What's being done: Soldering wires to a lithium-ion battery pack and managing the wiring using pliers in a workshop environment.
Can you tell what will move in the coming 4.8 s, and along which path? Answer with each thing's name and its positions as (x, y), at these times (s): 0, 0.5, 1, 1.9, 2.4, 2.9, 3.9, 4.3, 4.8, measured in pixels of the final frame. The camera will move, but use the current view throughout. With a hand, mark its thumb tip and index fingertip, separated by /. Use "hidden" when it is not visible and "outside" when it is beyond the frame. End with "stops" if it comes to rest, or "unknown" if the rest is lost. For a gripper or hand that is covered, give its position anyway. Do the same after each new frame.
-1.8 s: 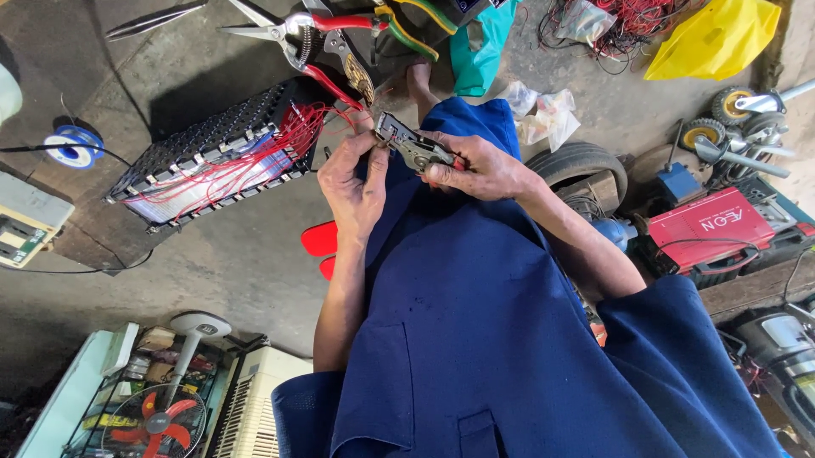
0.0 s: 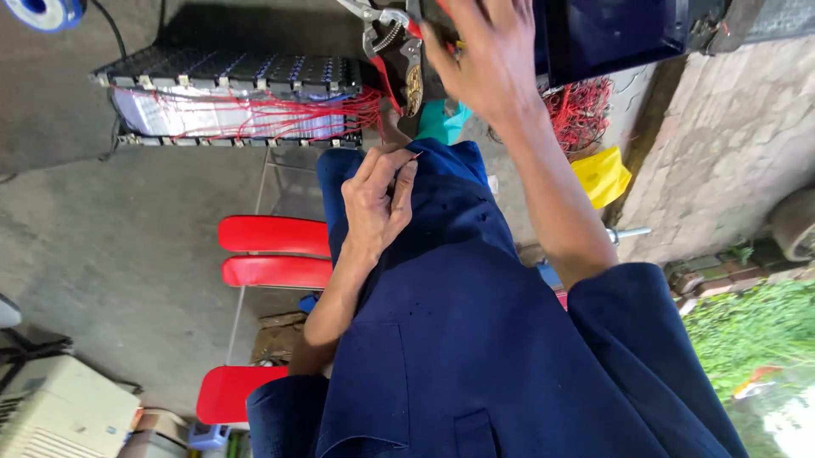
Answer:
wire stripper with red handles: (444, 8) (464, 18) (464, 18) (464, 18) (464, 18) hidden hidden hidden hidden
thin red wire: (410, 155) (419, 151) (424, 159) (428, 163) (431, 162) (400, 130) (390, 123) (421, 114) (361, 128)
left hand: (410, 161)/(414, 159) (411, 155)/(419, 155) (419, 157)/(424, 163) (417, 159)/(425, 175) (429, 158)/(430, 165) (385, 130)/(381, 137) (306, 149)/(307, 146) (314, 148)/(331, 141) (325, 150)/(329, 131)
right hand: (425, 38)/(429, 13) (424, 145)/(422, 145) (435, 163)/(433, 144) (435, 162)/(438, 164) (437, 158)/(435, 161) (407, 134)/(408, 127) (390, 127)/(387, 131) (429, 128)/(426, 129) (362, 135)/(365, 137)

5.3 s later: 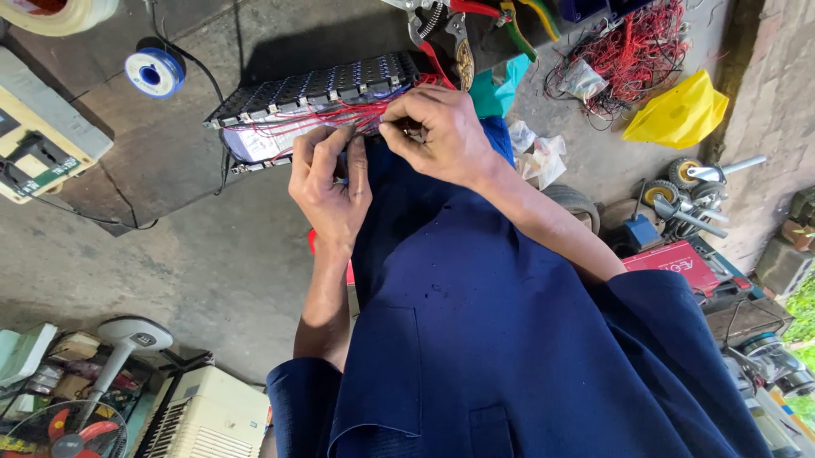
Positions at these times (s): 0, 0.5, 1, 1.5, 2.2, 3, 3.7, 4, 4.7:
thin red wire: (374, 125) (375, 114) (373, 114) (375, 115) (372, 104) (368, 103) (369, 106) hidden hidden
left hand: (355, 136)/(352, 129) (354, 111)/(351, 97) (361, 115)/(359, 101) (361, 112)/(359, 100) (359, 94)/(360, 83) (354, 85)/(364, 78) (308, 105)/(314, 92) (174, 213)/(167, 204) (159, 104)/(110, 77)
right hand: (380, 123)/(389, 124) (385, 111)/(389, 113) (391, 114)/(396, 124) (388, 112)/(393, 123) (386, 114)/(392, 119) (375, 108)/(387, 115) (405, 110)/(415, 101) unknown

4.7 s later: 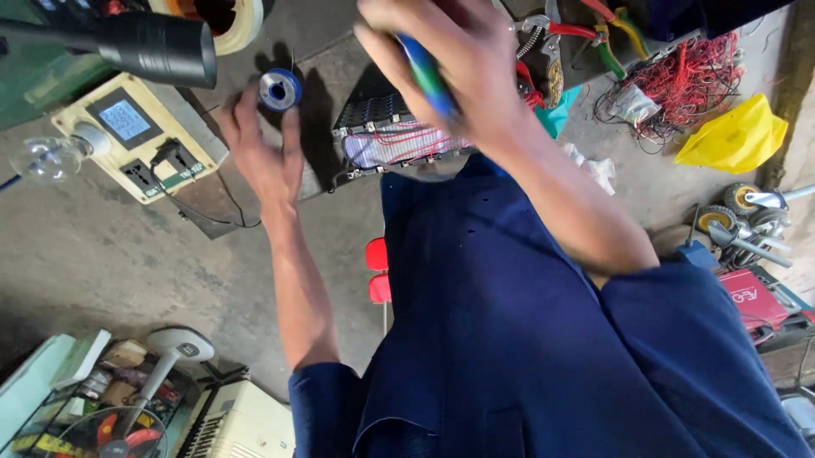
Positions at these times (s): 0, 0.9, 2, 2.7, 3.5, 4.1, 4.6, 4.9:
blue solder spool: (279, 89) (421, 182) (471, 128) (476, 127) (489, 124) (494, 123) (501, 119) (504, 119)
blue and green soldering iron: hidden (611, 131) (610, 74) stops
left hand: (290, 111)/(257, 86) (446, 164)/(434, 159) (469, 104)/(474, 110) stops

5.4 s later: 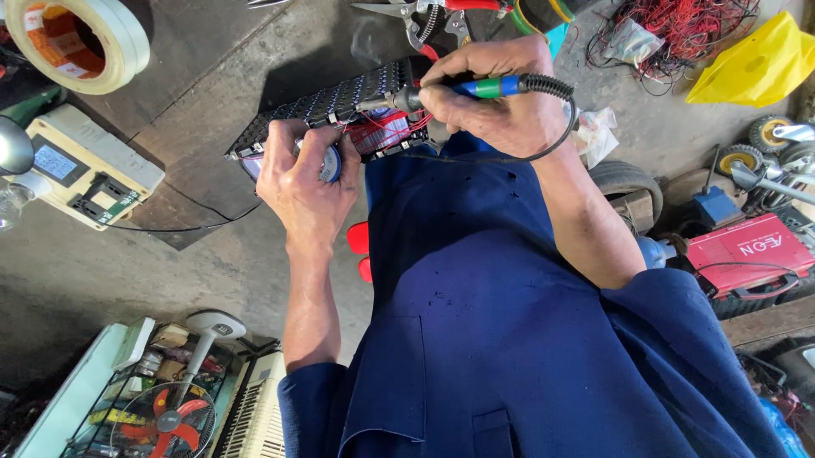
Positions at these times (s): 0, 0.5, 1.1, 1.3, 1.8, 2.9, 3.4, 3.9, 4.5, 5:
blue solder spool: (326, 163) (327, 162) (323, 167) (314, 184) (327, 216) (217, 143) (212, 128) stops
blue and green soldering iron: (453, 90) (450, 89) (461, 85) (464, 87) (492, 73) (403, 213) (159, 191) (141, 40) outside outside
left hand: (337, 131)/(338, 137) (338, 130)/(339, 136) (335, 136)/(334, 140) (329, 155)/(325, 156) (339, 184)/(336, 187) (229, 138)/(194, 128) (272, 253)/(278, 228) (204, 201)/(165, 168) (197, 261)/(189, 248) (199, 208)/(192, 207)
right hand: (419, 86)/(419, 87) (414, 87)/(419, 88) (424, 79)/(426, 80) (431, 79)/(433, 80) (473, 54)/(470, 55) (389, 228)/(374, 216) (117, 204)/(98, 176) (83, 56)/(66, 19) (90, 9)/outside unknown

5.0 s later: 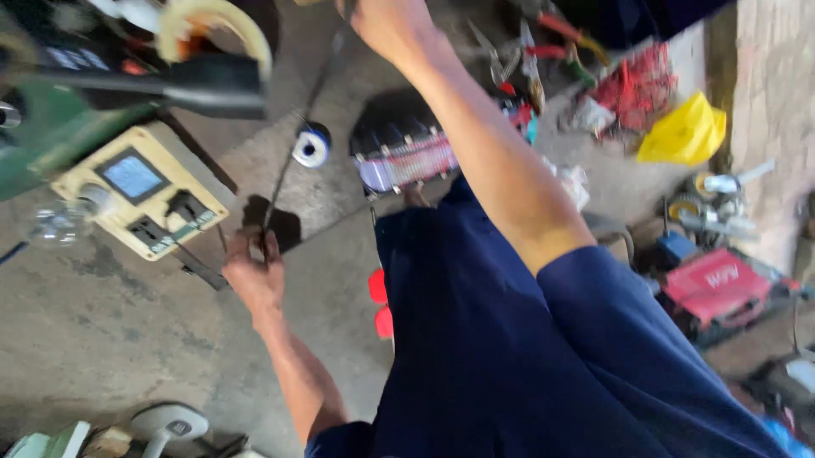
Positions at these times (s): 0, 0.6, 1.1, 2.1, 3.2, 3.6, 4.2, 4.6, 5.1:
thin red wire: hidden (486, 146) (486, 146) (478, 143) (478, 163) (540, 163) (480, 173) (478, 206) (483, 202)
left hand: (266, 234)/(261, 232) (311, 233)/(281, 221) (396, 195)/(371, 181) (523, 129)/(512, 125) (507, 151)/(490, 144) (473, 218)/(474, 214) (508, 174)/(515, 169) (485, 178)/(487, 171) (503, 170)/(500, 168)

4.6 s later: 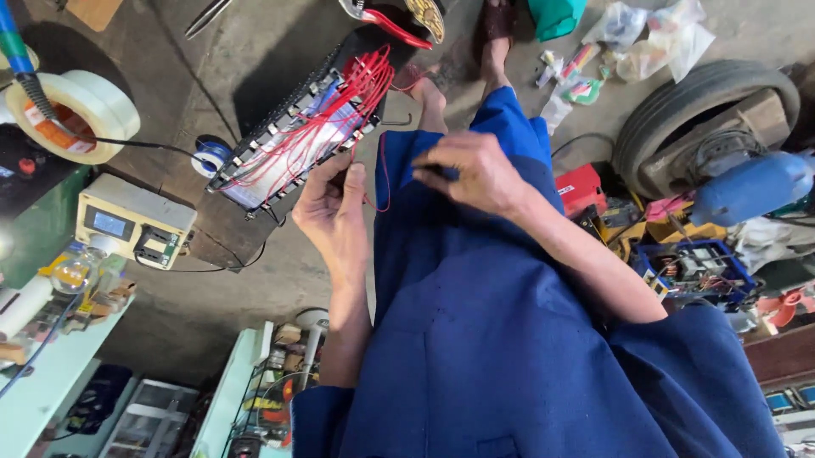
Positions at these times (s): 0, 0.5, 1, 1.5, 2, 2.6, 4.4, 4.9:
red-handled snips: (362, 10) (362, 10) (362, 10) (362, 10) (362, 10) (362, 10) (362, 10) outside
thin red wire: (383, 184) (396, 179) (419, 168) (424, 163) (432, 163) (434, 165) (438, 169) (436, 179)
left hand: (355, 168)/(351, 160) (358, 162)/(356, 159) (364, 152)/(364, 150) (362, 135)/(364, 150) (361, 136)/(367, 146) (361, 136)/(370, 147) (382, 154)/(394, 160) (390, 150)/(401, 158)
right hand: (415, 173)/(415, 167) (453, 50)/(452, 40) (394, 88)/(396, 71) (412, 62)/(412, 50) (436, 46)/(436, 43) (380, 72)/(395, 62) outside (419, 30)/outside

